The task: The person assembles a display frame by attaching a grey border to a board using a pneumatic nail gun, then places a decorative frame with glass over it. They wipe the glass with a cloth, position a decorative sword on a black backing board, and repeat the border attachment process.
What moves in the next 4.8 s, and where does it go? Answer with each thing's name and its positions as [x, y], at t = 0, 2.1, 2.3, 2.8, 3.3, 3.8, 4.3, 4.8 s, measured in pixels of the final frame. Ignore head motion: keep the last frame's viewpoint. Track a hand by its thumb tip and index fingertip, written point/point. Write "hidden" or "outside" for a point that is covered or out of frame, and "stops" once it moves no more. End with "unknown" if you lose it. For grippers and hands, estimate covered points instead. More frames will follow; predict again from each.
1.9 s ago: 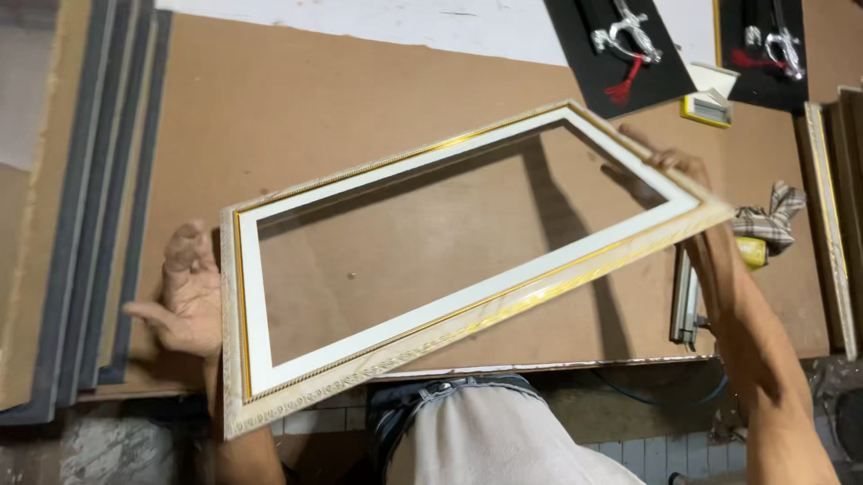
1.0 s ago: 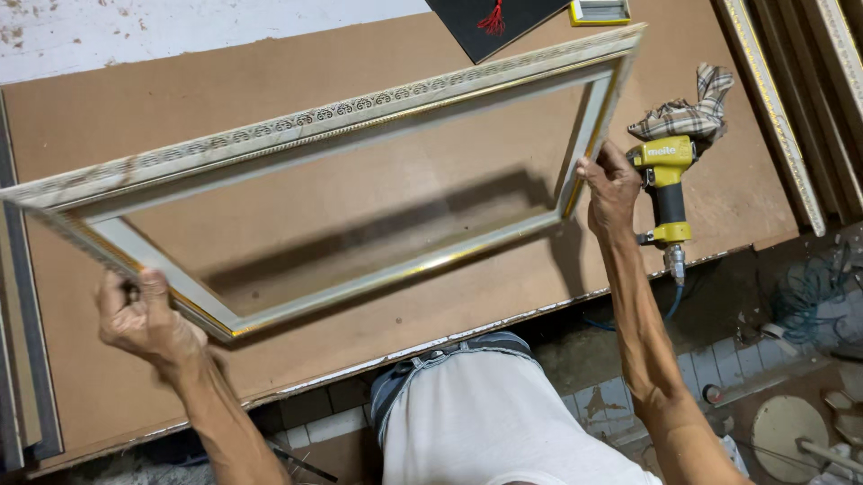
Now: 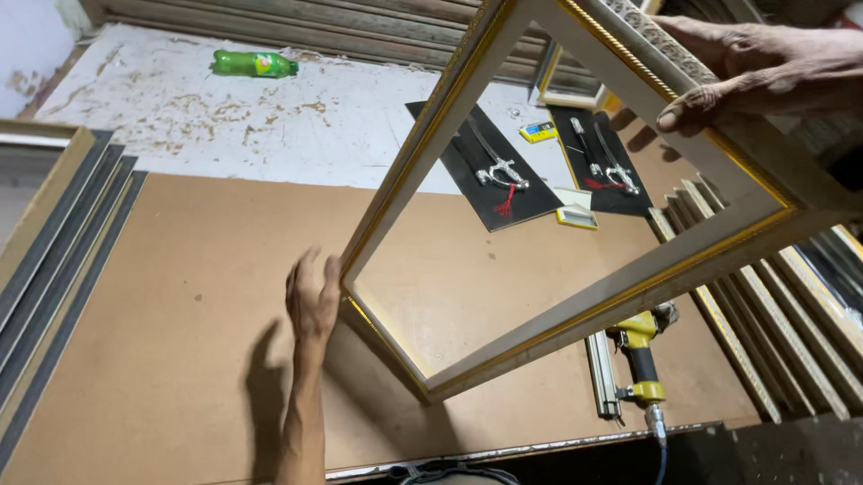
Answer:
ornate white and gold glass frame: [539, 216] [432, 313] [418, 324] [510, 314] [479, 298] [477, 291] [482, 290] [488, 296]
left hand: [334, 259]/[315, 249] [381, 207]/[364, 215] [359, 246]/[348, 253] [452, 273]/[422, 261] [601, 368]/[573, 326] [580, 354]/[567, 324] [580, 353]/[565, 327] [587, 361]/[571, 335]
right hand: [692, 54]/[656, 40] [520, 333]/[509, 316] [498, 339]/[488, 326] [569, 281]/[573, 221] [595, 471]/[589, 398] [534, 261]/[530, 250] [532, 231]/[515, 243] [534, 239]/[519, 249]

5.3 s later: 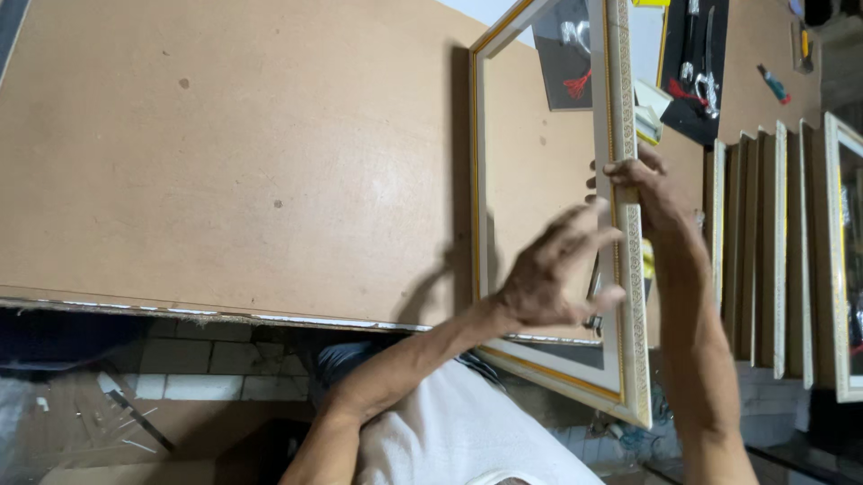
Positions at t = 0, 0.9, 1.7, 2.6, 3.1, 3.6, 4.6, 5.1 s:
ornate white and gold glass frame: [553, 202] [549, 224] [503, 155] [499, 186] [556, 268] [492, 224] [467, 215] [456, 219]
left hand: [601, 285]/[594, 231] [467, 169]/[472, 150] [506, 71]/[469, 76] [480, 186]/[502, 102] [509, 267]/[535, 212] [451, 272]/[456, 217] [485, 165]/[455, 150] [486, 167]/[452, 147]
right hand: [622, 169]/[621, 145] [626, 195]/[623, 171] [567, 230]/[575, 208] [632, 240]/[653, 213] [715, 377]/[685, 328] [588, 323]/[588, 322] [458, 302]/[451, 301] [452, 307]/[443, 305]

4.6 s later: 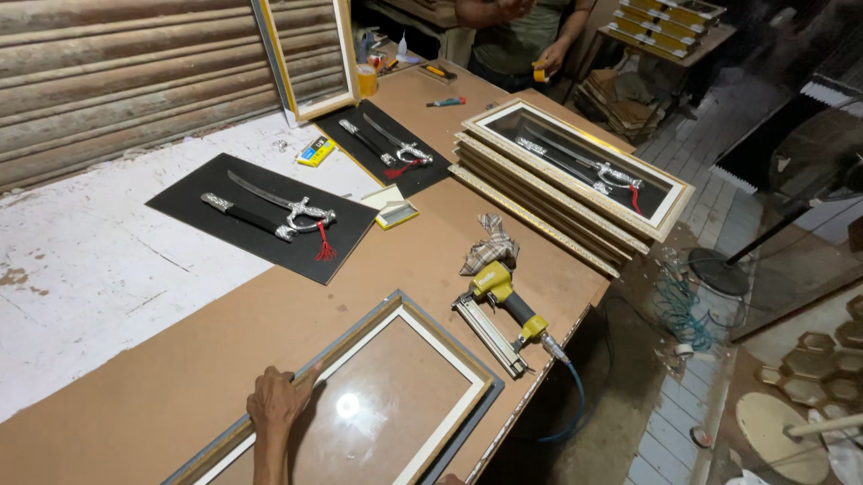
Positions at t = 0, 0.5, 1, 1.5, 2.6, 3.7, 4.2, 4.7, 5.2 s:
ornate white and gold glass frame: [351, 411] [344, 427] [347, 429] [346, 443] stops
black backing board with mounted sword: hidden hidden hidden outside outside [607, 404] [388, 351] [292, 372] [336, 334]
left hand: [320, 369]/[293, 381] [320, 371]/[288, 384] [331, 376]/[300, 363] outside outside [531, 418]/[549, 408] [341, 417]/[362, 389] [269, 463]/[284, 424] outside
right hand: [420, 478]/[415, 483] outside outside outside outside outside [549, 433]/[563, 420] [513, 349]/[503, 341] [470, 288]/[468, 268]

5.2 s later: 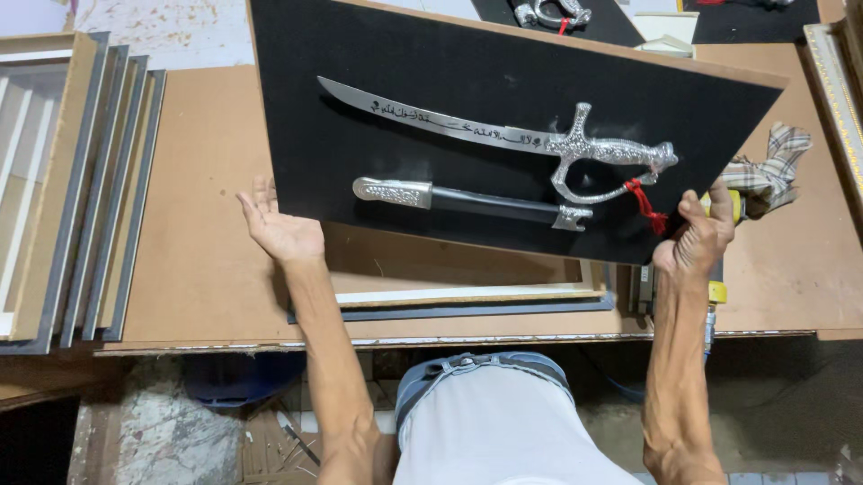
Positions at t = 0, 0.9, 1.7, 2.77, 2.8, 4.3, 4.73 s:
black backing board with mounted sword: [492, 141] [417, 201] [379, 82] [380, 127] stops
plaid cloth: [765, 175] [765, 175] [765, 175] [749, 185] [750, 182] [486, 249] [498, 243]
left hand: [234, 192]/[265, 168] [168, 103]/[197, 91] [256, 133]/[257, 149] [286, 247]/[281, 235] [286, 249]/[282, 235] [298, 256]/[301, 242] [308, 254]/[304, 243]
right hand: [680, 198]/[702, 172] [715, 152]/[703, 136] [527, 39]/[521, 47] [746, 180]/[766, 176] [749, 173]/[766, 170] [467, 269]/[484, 222] [466, 257]/[500, 215]

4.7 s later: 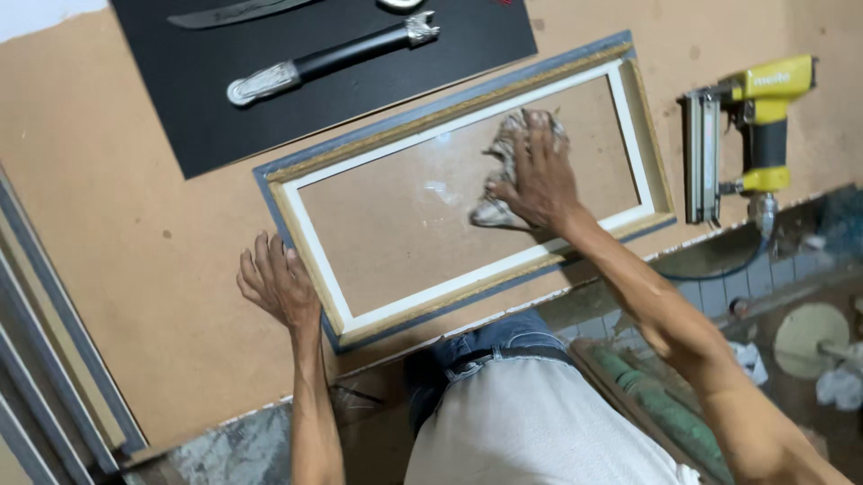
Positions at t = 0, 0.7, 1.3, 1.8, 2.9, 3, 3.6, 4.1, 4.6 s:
plaid cloth: [515, 168] [569, 216] [543, 154] [371, 238] [366, 280] [371, 292] [398, 265] [555, 171] [711, 47]
left hand: [290, 251]/[277, 238] [288, 262]/[275, 252] [285, 264]/[269, 249] [297, 249]/[280, 234] [302, 230]/[280, 218] [300, 232]/[277, 219] [292, 248]/[274, 232] [301, 251]/[286, 239] [284, 243]/[276, 231]
right hand: [480, 195]/[507, 131] [557, 214]/[616, 196] [519, 174]/[552, 104] [376, 268]/[357, 206] [377, 270]/[327, 270] [398, 291]/[337, 294] [411, 284]/[374, 270] [537, 183]/[570, 126] [735, 40]/[733, 14]

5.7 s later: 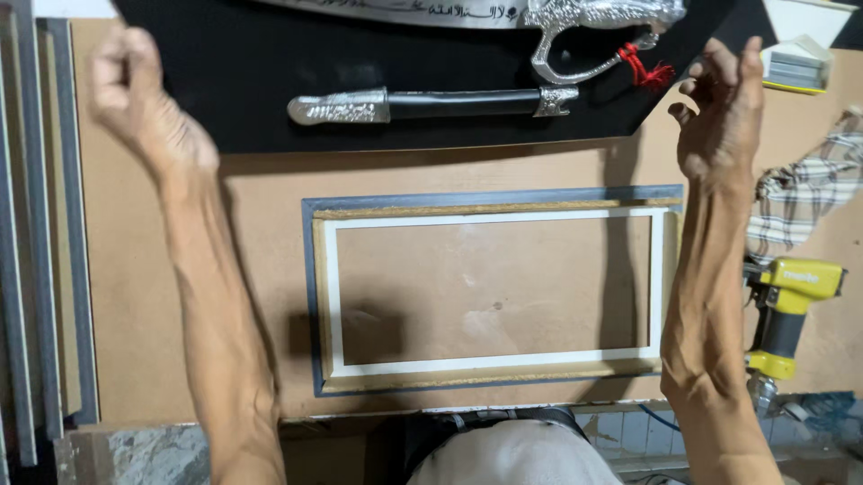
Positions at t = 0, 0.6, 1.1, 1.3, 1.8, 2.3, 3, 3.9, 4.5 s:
black backing board with mounted sword: [431, 67] [509, 323] [502, 305] [513, 312] [525, 331] [506, 307] [506, 310] [505, 295] [505, 291]
left hand: [138, 29]/[137, 39] [189, 281]/[216, 253] [296, 304]/[283, 264] [310, 308]/[291, 263] [329, 315]/[305, 272] [325, 301]/[305, 263] [334, 305]/[302, 276] [367, 374]/[318, 340] [345, 267]/[314, 232]
right hand: [753, 52]/[697, 52] [755, 294]/[740, 249] [665, 306]/[692, 259] [687, 313]/[716, 264] [701, 304]/[725, 265] [661, 303]/[684, 259] [674, 320]/[690, 297] [659, 362]/[684, 333] [652, 362]/[680, 330]

